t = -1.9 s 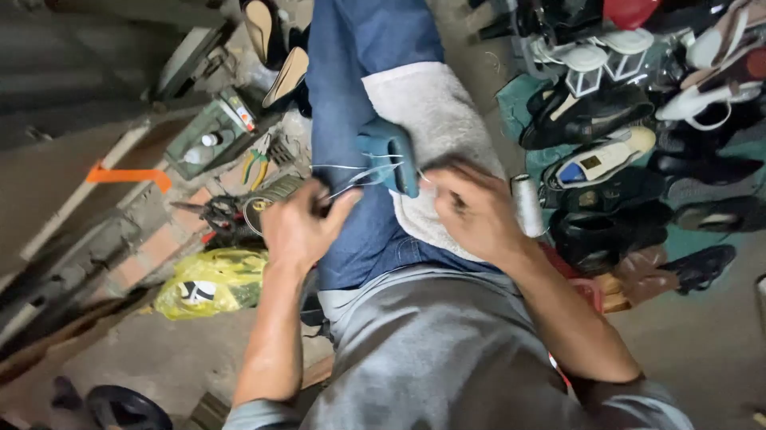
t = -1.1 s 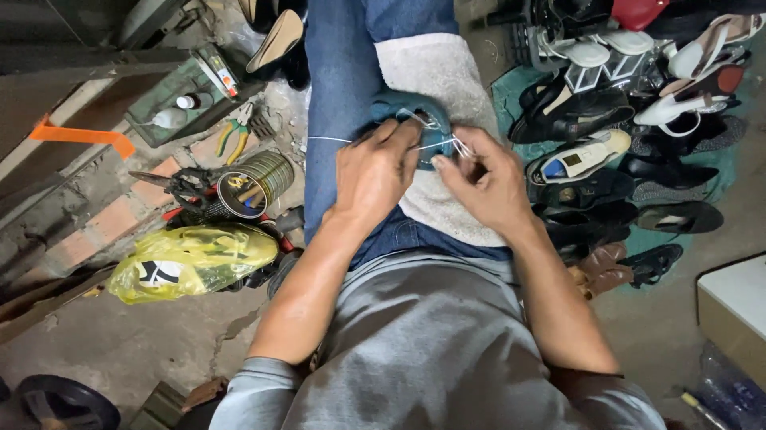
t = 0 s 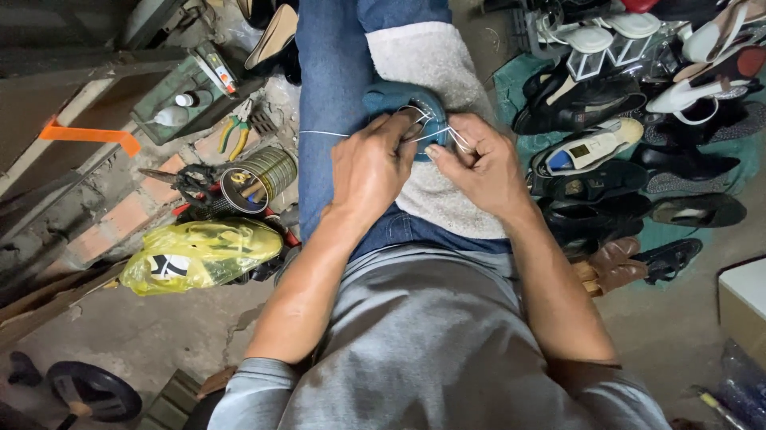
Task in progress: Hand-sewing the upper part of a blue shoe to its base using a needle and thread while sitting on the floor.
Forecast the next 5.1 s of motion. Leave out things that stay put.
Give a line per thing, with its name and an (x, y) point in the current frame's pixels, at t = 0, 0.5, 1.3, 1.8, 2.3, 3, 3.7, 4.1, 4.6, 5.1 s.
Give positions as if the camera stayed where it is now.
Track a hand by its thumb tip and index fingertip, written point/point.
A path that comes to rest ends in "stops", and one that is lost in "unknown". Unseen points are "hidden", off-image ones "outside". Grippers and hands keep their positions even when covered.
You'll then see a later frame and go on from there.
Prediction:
blue sandal: (409, 112) (414, 125) (402, 114) (409, 118) (431, 115) (454, 126) (450, 126) (446, 141) (406, 157) (397, 152)
stitching awl: (405, 141) (220, 216) (404, 159) (404, 170) (422, 151) (451, 121) (449, 123) hidden hidden hidden
white thread: (429, 131) (352, 157) (425, 149) (334, 153) (441, 133) (364, 141) (361, 144) (405, 136) (469, 125) (426, 136)
left hand: (410, 135)/(414, 129) (252, 211)/(253, 219) (401, 142)/(408, 134) (420, 159)/(431, 134) (424, 176)/(431, 128) (438, 152)/(462, 134) (434, 153)/(462, 135) (413, 157)/(445, 127) (374, 160)/(400, 135) (364, 129)/(353, 128)
right hand: (437, 150)/(440, 125) (469, 148)/(481, 141) (441, 129)/(448, 134) (430, 171)/(455, 150) (457, 150)/(471, 164) (489, 135)/(491, 151) (486, 134)/(489, 148) (458, 157)/(472, 145) (530, 116)/(532, 136) (448, 160)/(432, 160)

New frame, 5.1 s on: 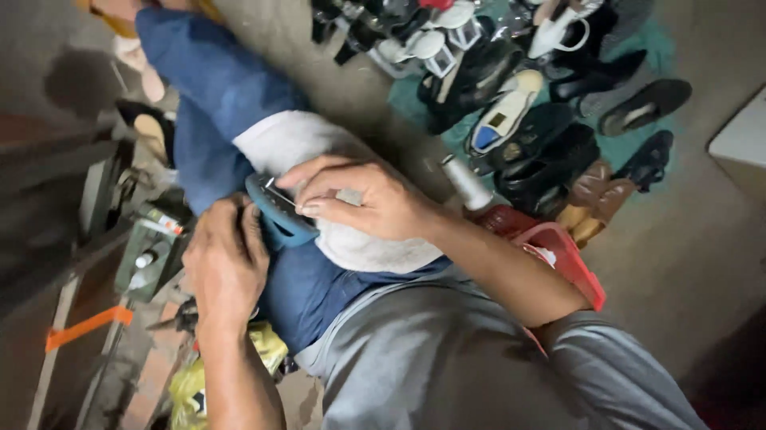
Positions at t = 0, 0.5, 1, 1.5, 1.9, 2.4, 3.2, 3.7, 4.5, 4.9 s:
blue sandal: (280, 213) (286, 218) (291, 225) (310, 202) (302, 191) (309, 177) (317, 173) (316, 170) (319, 167) (304, 168)
stitching awl: hidden hidden (242, 241) (242, 251) (261, 234) (265, 231) (271, 226) (290, 238) (316, 213) (327, 201)
white thread: (280, 195) (278, 192) (295, 202) (286, 203) (328, 163) (300, 167) (292, 166) (305, 174) (322, 176) (366, 132)
left hand: (254, 205)/(249, 207) (253, 217)/(250, 206) (262, 227)/(254, 222) (273, 237)/(245, 252) (290, 207)/(292, 223) (279, 169)/(282, 184) (289, 212)/(287, 200) (311, 231)/(312, 224) (321, 178)/(291, 162) (321, 183)/(320, 175)
right hand: (309, 204)/(299, 209) (291, 201)/(278, 178) (315, 211)/(286, 176) (356, 186)/(331, 185) (405, 169)/(394, 176) (333, 183)/(332, 147) (341, 167)/(343, 157) (339, 171)/(339, 161) (342, 169)/(349, 168) (413, 104)/(419, 119)

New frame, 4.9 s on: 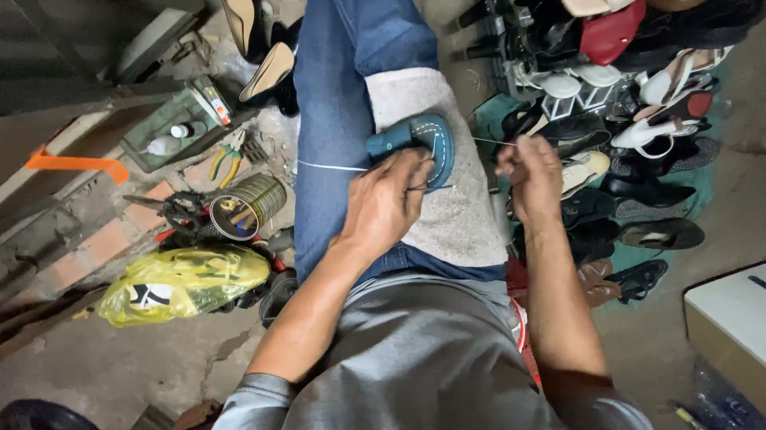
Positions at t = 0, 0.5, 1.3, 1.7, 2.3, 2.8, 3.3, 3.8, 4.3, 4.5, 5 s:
blue sandal: (419, 146) (422, 146) (444, 144) (441, 141) (441, 140) (424, 152) (412, 172) (405, 172) (386, 180) (403, 160) (396, 151)
stitching awl: (424, 189) (417, 185) (421, 149) (429, 148) (420, 145) hidden hidden hidden (270, 197) (334, 185) (354, 170)
white thread: (481, 141) (336, 166) (438, 136) (435, 136) (441, 132) (438, 135) (435, 139) (432, 143) (358, 174) (385, 154) (388, 132)
left hand: (428, 169)/(429, 161) (424, 165)/(431, 155) (420, 182)/(436, 157) (424, 168)/(443, 152) (415, 173)/(437, 153) (404, 164)/(425, 147) (389, 176)/(403, 150) (409, 157)/(386, 170) (308, 192)/(269, 212) (375, 183)/(328, 198) (382, 154)/(383, 142)
right hand: (524, 136)/(521, 152) (441, 183)/(456, 152) (473, 149)/(473, 156) (475, 149)/(474, 160) (466, 151)/(467, 161) (436, 169)/(446, 148) (488, 141)/(490, 104) (447, 160)/(439, 143) (435, 176)/(426, 161) (473, 157)/(460, 150) (522, 190)/(506, 181)

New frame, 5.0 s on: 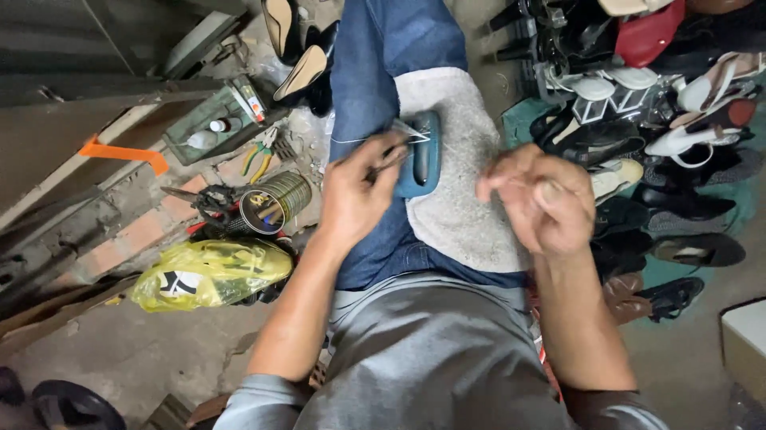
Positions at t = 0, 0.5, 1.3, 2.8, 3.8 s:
blue sandal: (416, 153) (427, 146) (424, 153) (438, 134) (453, 133)
stitching awl: (376, 171) (321, 204) (248, 249) (432, 179) (454, 137)
white thread: (409, 134) (424, 158) (355, 185) (347, 189) (338, 185)
left hand: (403, 156)/(405, 144) (416, 155)/(399, 165) (252, 238)/(254, 260) (438, 161)/(448, 148) (440, 160)/(457, 146)
right hand: (541, 192)/(526, 183) (437, 171)/(449, 158) (502, 133)/(507, 155) (449, 169)/(479, 188) (478, 149)/(476, 163)

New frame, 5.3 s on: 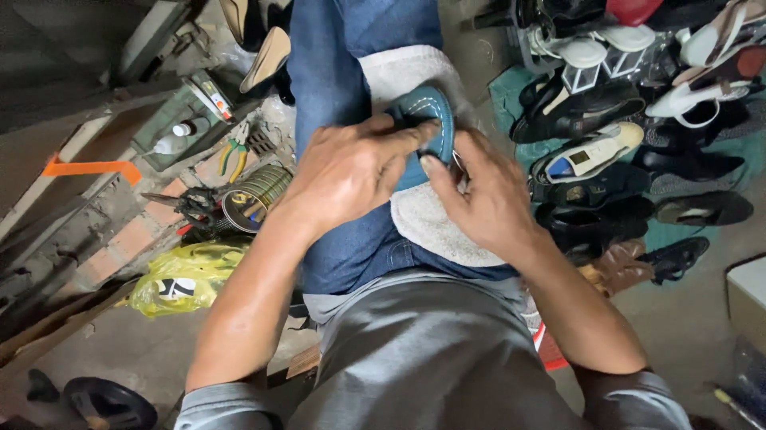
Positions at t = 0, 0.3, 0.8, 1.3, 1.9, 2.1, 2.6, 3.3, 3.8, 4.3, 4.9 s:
blue sandal: (423, 129) (372, 152) (361, 220) (333, 358) (361, 408) (363, 402) (355, 297) (360, 191) (377, 145) (372, 147) (388, 100)
white thread: hidden (467, 79) (293, 208) (400, 353) (400, 388) (398, 374) (382, 230) (379, 120) (337, 96) (355, 98) (377, 101)
left hand: (398, 157)/(427, 129) (353, 173)/(356, 162) (362, 243)/(375, 241) (320, 360)/(338, 347) (351, 418)/(366, 402) (343, 404)/(355, 400) (337, 273)/(336, 256) (346, 146)/(328, 142) (315, 134)/(284, 152) (330, 135)/(337, 128) (382, 147)/(371, 165)
right hand: (430, 163)/(448, 161) (495, 99)/(508, 87) (457, 235)/(449, 235) (456, 418)/(443, 390) (414, 395)/(404, 382) (418, 384)/(414, 371) (414, 256)/(405, 232) (410, 137)/(396, 127) (435, 111)/(417, 109) (538, 140)/(480, 143) (404, 132)/(401, 92)

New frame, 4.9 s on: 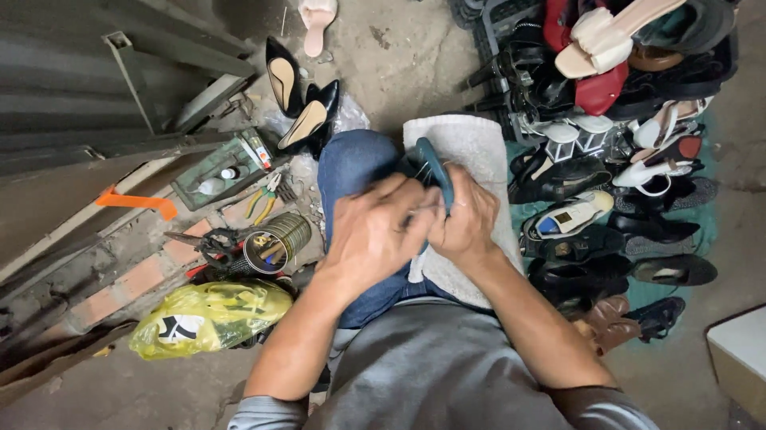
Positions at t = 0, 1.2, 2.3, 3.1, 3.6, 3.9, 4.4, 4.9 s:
blue sandal: (431, 173) (424, 191) (436, 184) (443, 180) (445, 181) (443, 181) (435, 191) (435, 193)
stitching awl: hidden hidden (418, 239) (448, 174) (448, 174) (448, 176) hidden hidden
white thread: (423, 173) (348, 193) (355, 212) (447, 184) (448, 186) (446, 186) (425, 198) (418, 209)
left hand: (431, 205)/(420, 218) (166, 262)/(165, 281) (432, 217)/(443, 206) (423, 210)/(438, 180) (425, 208)/(439, 180) (423, 209)/(438, 183) (394, 212)/(423, 189) (403, 199)/(436, 179)
right hand: (438, 196)/(433, 167) (528, 136)/(531, 143) (460, 227)/(484, 208) (473, 193)/(469, 186) (475, 193)/(471, 184) (473, 196)/(469, 187) (447, 209)/(458, 183) (439, 214)/(456, 187)

